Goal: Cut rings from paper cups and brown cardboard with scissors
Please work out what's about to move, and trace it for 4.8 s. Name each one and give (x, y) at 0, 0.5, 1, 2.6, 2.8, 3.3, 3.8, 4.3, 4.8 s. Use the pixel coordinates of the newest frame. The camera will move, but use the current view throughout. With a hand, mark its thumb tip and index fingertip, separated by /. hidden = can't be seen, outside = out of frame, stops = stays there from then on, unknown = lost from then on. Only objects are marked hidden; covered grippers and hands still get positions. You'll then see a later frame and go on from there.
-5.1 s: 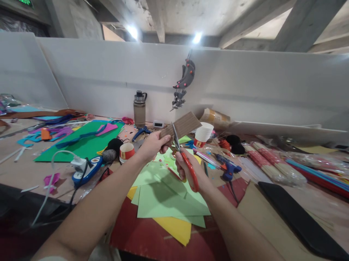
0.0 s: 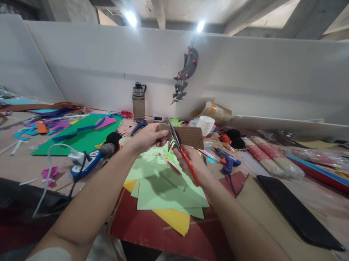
red-handled scissors: hidden hidden hidden hidden (179, 151) (189, 145) (203, 143) (203, 160) (204, 161)
brown cardboard sheet: (188, 137) (191, 139) (185, 141) (187, 141) (174, 158) (174, 158) (174, 158) (174, 158) (168, 177)
brown cardboard disc: hidden hidden hidden (160, 130) (161, 131) (159, 128) (162, 132) (169, 148) (165, 138)
left hand: (175, 132)/(170, 134) (177, 131)/(172, 131) (171, 132)/(165, 134) (171, 130)/(168, 132) (169, 130)/(166, 132) (166, 128)/(165, 127) (168, 131)/(168, 131) (171, 154)/(171, 153) (174, 139)/(169, 139)

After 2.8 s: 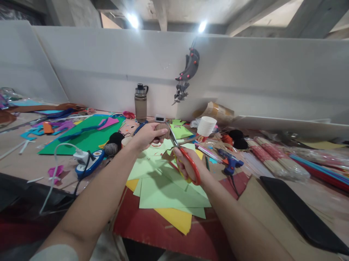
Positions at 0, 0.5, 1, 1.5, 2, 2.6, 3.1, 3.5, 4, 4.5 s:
red-handled scissors: (181, 151) (192, 145) (205, 144) (204, 162) (208, 162) stops
brown cardboard sheet: (173, 158) (173, 158) (173, 158) (173, 158) (169, 177) (164, 196) stops
brown cardboard disc: (163, 130) (161, 128) (164, 132) (171, 147) (167, 138) (158, 133) (169, 137) (173, 141) (174, 145) (175, 147)
left hand: (171, 130)/(168, 132) (168, 128)/(167, 127) (170, 131)/(170, 131) (173, 154)/(173, 153) (176, 139)/(171, 139) (161, 129)/(161, 129) (177, 139)/(168, 140) (172, 130)/(170, 139) (160, 147)/(161, 137) (162, 147)/(163, 138)
right hand: (173, 147)/(179, 159) (186, 139)/(182, 146) (199, 138)/(201, 138) (205, 153)/(206, 145) unknown

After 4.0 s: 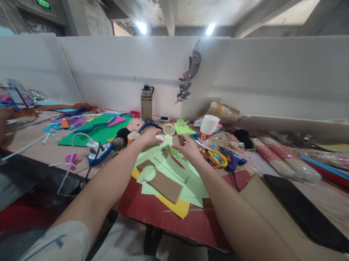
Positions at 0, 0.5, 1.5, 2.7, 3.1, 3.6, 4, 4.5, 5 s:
brown cardboard disc: (176, 141) (178, 143) (179, 141) (185, 136) (186, 134) (180, 137) (181, 137) (183, 138) (177, 138)
white paper cup bottom: (160, 138) (161, 138) (166, 137) (176, 135) (172, 133) (173, 136) (174, 138) (171, 140) (169, 142)
left hand: (163, 142)/(164, 133) (164, 143)/(166, 135) (169, 141)/(169, 136) (172, 131)/(172, 136) (171, 132)/(172, 132) (176, 136)/(176, 134) (176, 138)/(174, 137) (174, 134)/(173, 139) (177, 137)/(176, 138)
right hand: (171, 145)/(176, 136) (173, 148)/(177, 137) (173, 145)/(178, 136) (178, 140)/(186, 131) (180, 137)/(186, 129) (174, 141)/(179, 131) (175, 140)/(181, 131) (174, 140)/(181, 132) (181, 135)/(179, 134)

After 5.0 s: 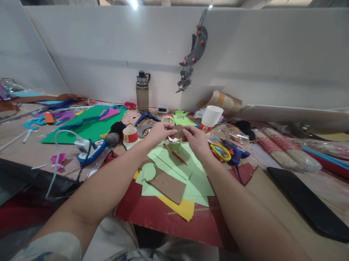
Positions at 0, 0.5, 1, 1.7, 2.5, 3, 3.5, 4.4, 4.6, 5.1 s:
red-handled scissors: (213, 150) (213, 150) (213, 150) (213, 150) (213, 150) hidden hidden (205, 149) (205, 144) (192, 128)
brown cardboard disc: (178, 132) (178, 133) (176, 133) (174, 136) (173, 135) (176, 129) (159, 115) (162, 121) stops
left hand: (178, 131)/(177, 132) (179, 129)/(178, 133) (178, 133)/(174, 131) (173, 144)/(168, 140) (172, 142)/(172, 137) (178, 122)/(177, 126) (160, 112)/(158, 112) (164, 117)/(163, 116) (163, 116)/(162, 114) (164, 115)/(163, 113)
right hand: (182, 129)/(180, 128) (182, 130)/(182, 131) (174, 138)/(176, 127) (173, 139)/(175, 133) (174, 137)/(176, 131) (173, 134)/(179, 121) (177, 136)/(175, 136) (209, 151)/(206, 145) (209, 149)/(207, 141) (194, 132)/(194, 114)

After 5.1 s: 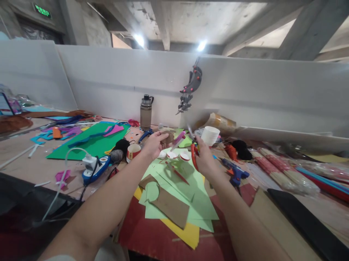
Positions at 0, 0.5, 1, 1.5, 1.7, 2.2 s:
red-handled scissors: (194, 147) (187, 155) (180, 163) (212, 144) (215, 143) (213, 146)
brown cardboard disc: (166, 138) (161, 134) (157, 132) (168, 138) (179, 150) (186, 149)
purple craft tool: (178, 139) (178, 162) (171, 162) (200, 148) (200, 148) hidden
left hand: (169, 134)/(168, 133) (164, 131)/(163, 130) (157, 127)/(155, 126) (170, 135)/(168, 134) (183, 148)/(182, 147) (188, 147)/(187, 145)

